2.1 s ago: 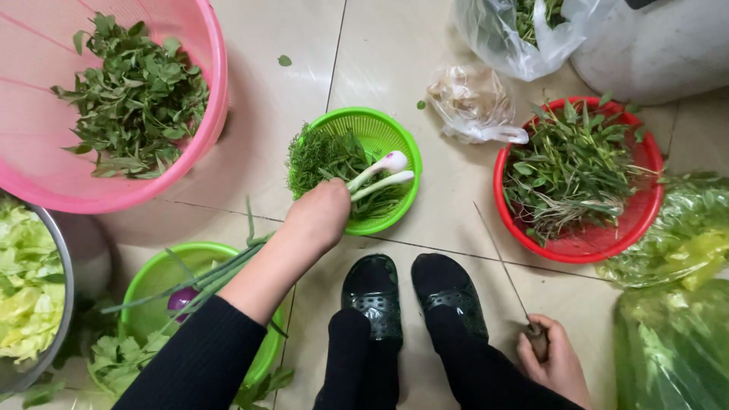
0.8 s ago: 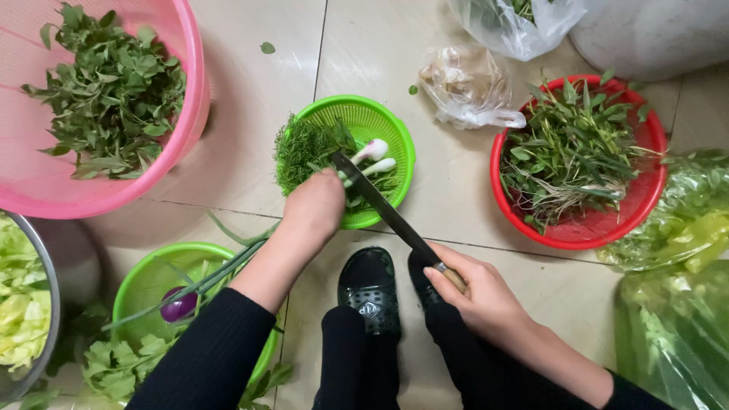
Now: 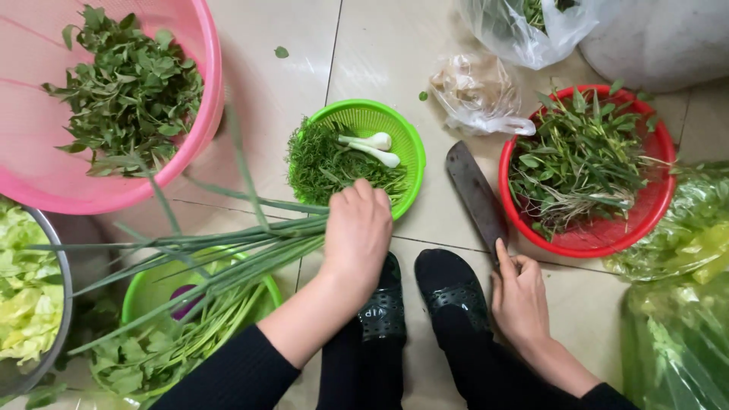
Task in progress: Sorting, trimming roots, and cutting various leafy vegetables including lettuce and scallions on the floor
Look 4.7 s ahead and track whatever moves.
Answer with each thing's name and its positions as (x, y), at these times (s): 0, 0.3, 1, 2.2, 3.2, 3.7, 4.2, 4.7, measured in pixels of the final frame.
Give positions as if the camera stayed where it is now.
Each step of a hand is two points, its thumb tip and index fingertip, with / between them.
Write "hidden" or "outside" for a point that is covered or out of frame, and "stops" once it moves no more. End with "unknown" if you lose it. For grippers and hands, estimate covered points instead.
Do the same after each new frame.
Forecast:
knife with wooden handle: (483, 210) (453, 213) stops
bunch of scallions: (273, 241) (288, 252) (291, 264) (332, 193) (343, 196) (311, 183) (324, 194) (353, 200)
left hand: (371, 209)/(362, 206) (387, 219)/(383, 194) (388, 230)/(402, 171) (344, 208)/(321, 223) (346, 216)/(327, 218) (346, 194)/(337, 186) (322, 214)/(300, 219) (349, 203)/(338, 231)
right hand: (495, 279)/(500, 243) (456, 259)/(461, 218) (400, 253)/(396, 229) (404, 168)/(402, 148) (402, 186)/(409, 185) (374, 204)/(378, 147) (387, 179)/(379, 169) (399, 161)/(387, 151)

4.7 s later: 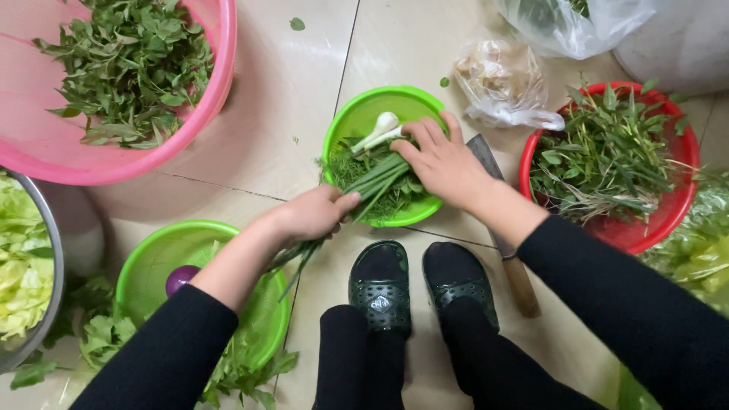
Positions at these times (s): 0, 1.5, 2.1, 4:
knife with wooden handle: (501, 233) (455, 258) (446, 257) (543, 274)
bunch of scallions: (362, 191) (369, 183) (380, 181) (371, 163)
left hand: (358, 194)/(344, 222) (354, 234)/(344, 234) (345, 234)/(346, 234) (439, 191)/(431, 125)
right hand: (414, 155)/(402, 144) (499, 332)/(485, 286) (487, 328)/(471, 282) (526, 347)/(534, 319)

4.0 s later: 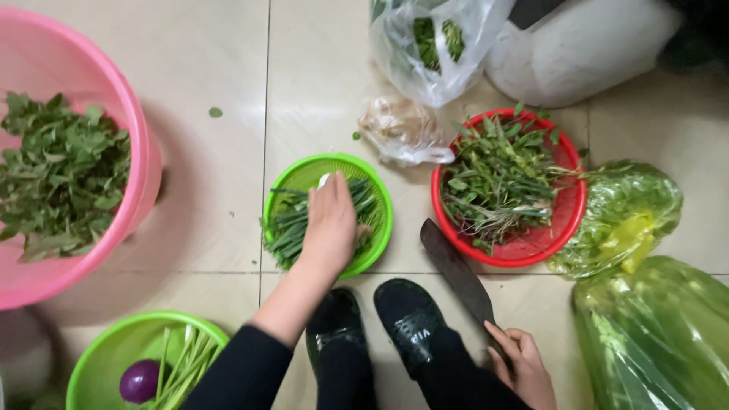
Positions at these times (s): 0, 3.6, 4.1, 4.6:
knife with wooden handle: (465, 285) (440, 283) stops
bunch of scallions: (298, 219) (252, 140) stops
clear plastic bag of greens: (435, 48) outside (320, 136) outside
right hand: (491, 355)/(490, 326) outside unknown

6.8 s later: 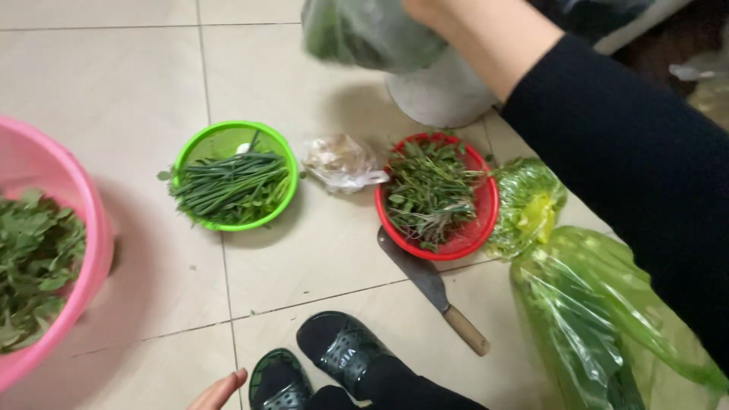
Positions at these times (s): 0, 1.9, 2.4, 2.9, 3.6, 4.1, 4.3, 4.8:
clear plastic bag of greens: (367, 32) (343, 63) stops
yellow plastic bag of herbs: (524, 207) (225, 350) (239, 343) (230, 357) (209, 370) (186, 368) (195, 355) (212, 324)
left hand: outside/(239, 380) (209, 379)/(199, 356) (237, 360)/(230, 334) outside/(165, 402) outside outside outside/(115, 402) (215, 376)/(185, 322)
right hand: (344, 56)/(336, 26) (257, 340)/(246, 324) (274, 335)/(272, 325) (311, 252)/(312, 248) (310, 325)/(252, 279) (299, 325)/(218, 251) (316, 320)/(228, 259) (252, 342)/(222, 329)

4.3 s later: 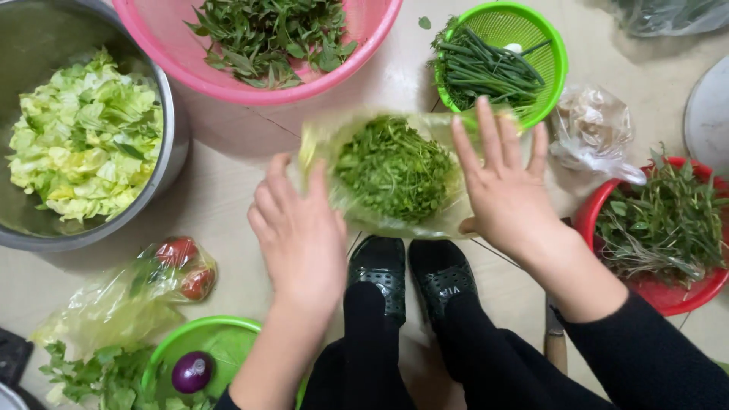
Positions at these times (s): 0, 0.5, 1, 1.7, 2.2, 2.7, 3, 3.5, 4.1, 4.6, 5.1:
yellow plastic bag of herbs: (393, 171) (394, 157) (379, 168) (372, 186) (377, 192) (377, 194) (380, 196) (391, 191) (391, 196) (388, 189) (366, 180)
bunch of cilantro: hidden hidden hidden hidden hidden hidden (398, 240) (406, 262) (409, 264) (463, 194) (486, 169)
left hand: (331, 217)/(315, 154) (348, 199)/(361, 137) (331, 222)/(317, 169) (316, 231)/(318, 173) (322, 233)/(339, 197) (322, 235)/(334, 201) (328, 234)/(339, 197) (386, 229)/(388, 240) (364, 224)/(371, 226) (369, 231)/(375, 226) (402, 227)/(394, 196)
right hand: (465, 226)/(461, 113) (413, 199)/(396, 168) (363, 221)/(372, 164) (409, 235)/(399, 224) (407, 264)/(387, 207) (419, 265)/(408, 236) (429, 271)/(406, 237) (424, 285)/(414, 253) (439, 289)/(412, 262) (456, 207)/(466, 182) (508, 162)/(472, 153)

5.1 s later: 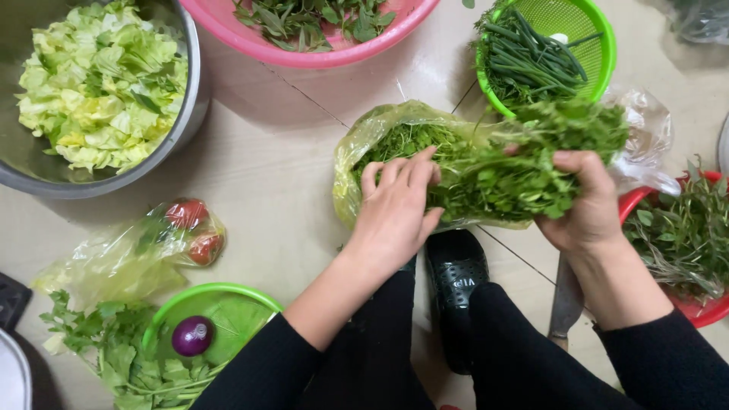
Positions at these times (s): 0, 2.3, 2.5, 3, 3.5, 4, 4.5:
yellow plastic bag of herbs: (410, 162) hidden outside outside outside stops
bunch of cilantro: (535, 165) hidden hidden hidden (680, 146) (513, 177) (401, 164)
large pink colander: (310, 20) (310, 20) (310, 20) (310, 20) outside (343, 137) (343, 137)
left hand: (434, 215)/(432, 182) (504, 104)/(481, 131) outside outside (358, 90)/(341, 59) (307, 96)/(327, 117) (433, 243)/(401, 132)

